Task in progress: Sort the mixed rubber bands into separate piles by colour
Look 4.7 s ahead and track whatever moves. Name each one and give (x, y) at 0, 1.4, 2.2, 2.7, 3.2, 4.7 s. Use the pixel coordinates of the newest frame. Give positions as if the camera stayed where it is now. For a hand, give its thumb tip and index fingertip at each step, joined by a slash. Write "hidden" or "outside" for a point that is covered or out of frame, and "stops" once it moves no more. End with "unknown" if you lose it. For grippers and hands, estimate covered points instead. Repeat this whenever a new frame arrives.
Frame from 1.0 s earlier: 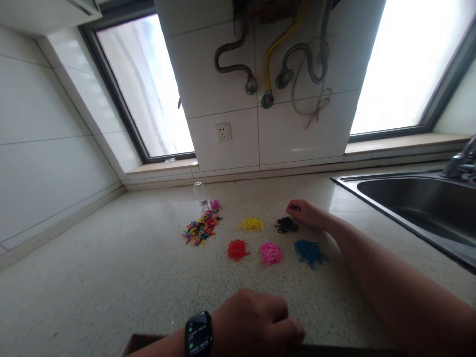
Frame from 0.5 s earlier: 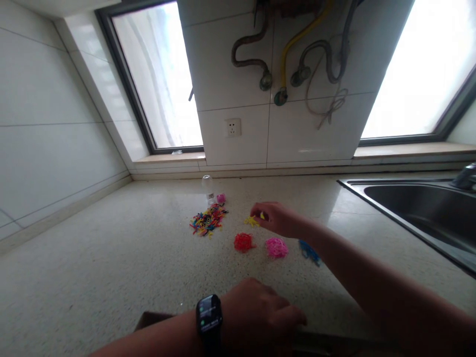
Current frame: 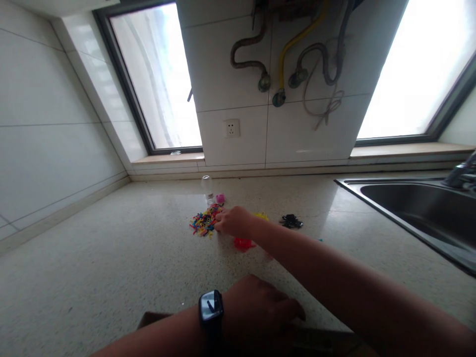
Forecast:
pink rubber band: hidden (278, 212) (277, 214) (277, 216) (276, 215) (269, 232)
left hand: (295, 336)/(300, 320) (292, 324)/(296, 323) (287, 324)/(297, 325) stops
right hand: (225, 225)/(224, 229) (279, 212)/(277, 211) (277, 214)/(275, 214) (277, 215)/(275, 216) (276, 217)/(275, 216) (276, 233)/(269, 234)

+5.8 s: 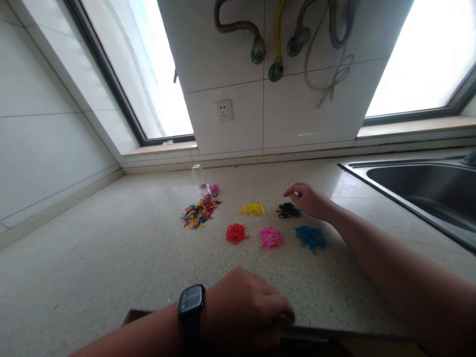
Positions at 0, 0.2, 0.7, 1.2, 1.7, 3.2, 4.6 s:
left hand: (280, 326)/(290, 323) (263, 289)/(274, 288) (203, 205)/(205, 204) (203, 217)/(200, 218) (201, 216)/(200, 217) (253, 246)/(250, 242) (252, 248)/(252, 234)

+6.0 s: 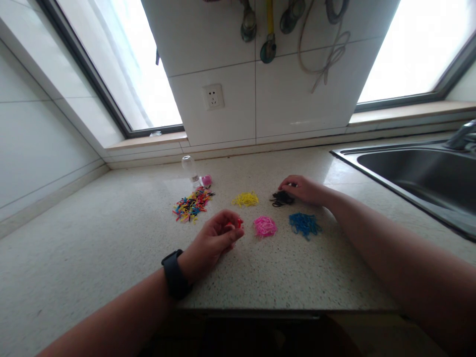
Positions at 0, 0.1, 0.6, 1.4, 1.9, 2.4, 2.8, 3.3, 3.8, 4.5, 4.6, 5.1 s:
left hand: (245, 231)/(238, 226) (244, 231)/(237, 226) (243, 229)/(237, 225) (242, 226)/(237, 233) (241, 224)/(242, 226) (241, 223)/(243, 223) (240, 224)/(238, 225) (239, 224)/(236, 223) (240, 224)/(233, 225) (236, 227)/(232, 227) stops

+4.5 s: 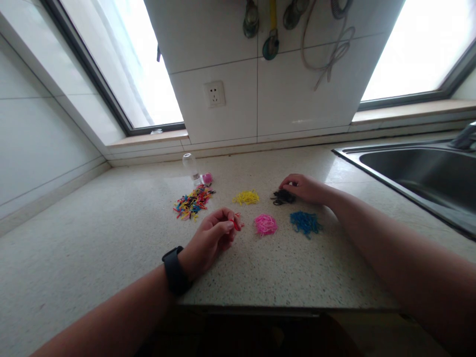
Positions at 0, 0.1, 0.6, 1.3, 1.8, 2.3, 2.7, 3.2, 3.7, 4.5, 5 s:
red rubber band: (237, 225) (235, 225) (236, 227) (245, 231) (245, 234) (240, 226) (227, 209) (232, 220) hidden hidden hidden
left hand: (237, 225)/(232, 225) (236, 225)/(232, 224) (238, 227)/(234, 222) (244, 226)/(237, 227) (244, 231)/(237, 232) (240, 220)/(239, 227) (226, 209)/(227, 212) (231, 221)/(234, 218) (204, 194)/(207, 199) (182, 198)/(187, 193) (183, 199)/(184, 199)

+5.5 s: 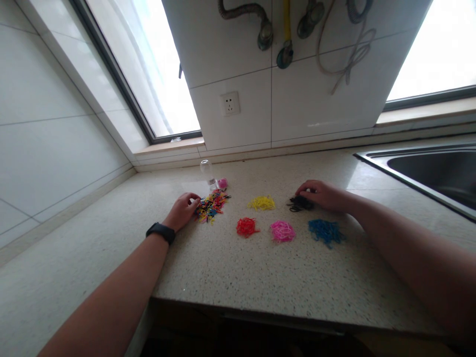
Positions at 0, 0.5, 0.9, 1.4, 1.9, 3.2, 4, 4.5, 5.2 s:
blue rubber band: hidden (222, 196) (259, 226) (259, 229) (261, 226) (260, 228) (261, 229) stops
left hand: (200, 200)/(200, 201) (222, 198)/(223, 202) (252, 220)/(252, 225) (257, 225)/(258, 228) (258, 228)/(259, 227) (257, 231)/(257, 231) (257, 234)/(258, 233) (256, 235)/(257, 235) (255, 238)/(257, 239)
right hand: (300, 194)/(296, 196) (300, 192)/(295, 194) (288, 196)/(281, 196) (262, 232)/(264, 234) (264, 229)/(265, 232) (265, 230)/(267, 232) (266, 229)/(268, 231) (269, 230)/(270, 231) (272, 227)/(273, 228)

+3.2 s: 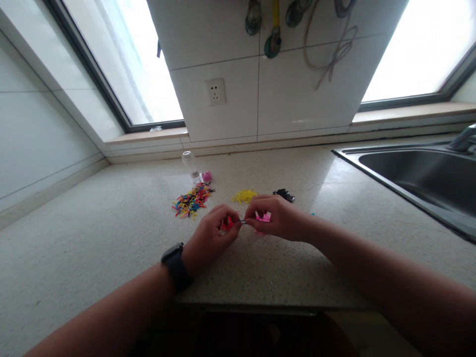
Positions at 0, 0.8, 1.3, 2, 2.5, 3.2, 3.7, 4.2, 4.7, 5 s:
blue rubber band: (242, 221) (243, 222) (244, 222) (246, 221) (249, 211) (247, 213) (244, 221) (247, 212) (271, 183) (274, 178)
right hand: (247, 223)/(249, 224) (249, 221)/(251, 223) (251, 222)/(252, 224) (254, 219)/(255, 220) (259, 204)/(260, 205) (258, 209)/(259, 210) (251, 221)/(253, 222) (253, 214)/(255, 215) (269, 187)/(272, 186) (275, 184)/(277, 184)

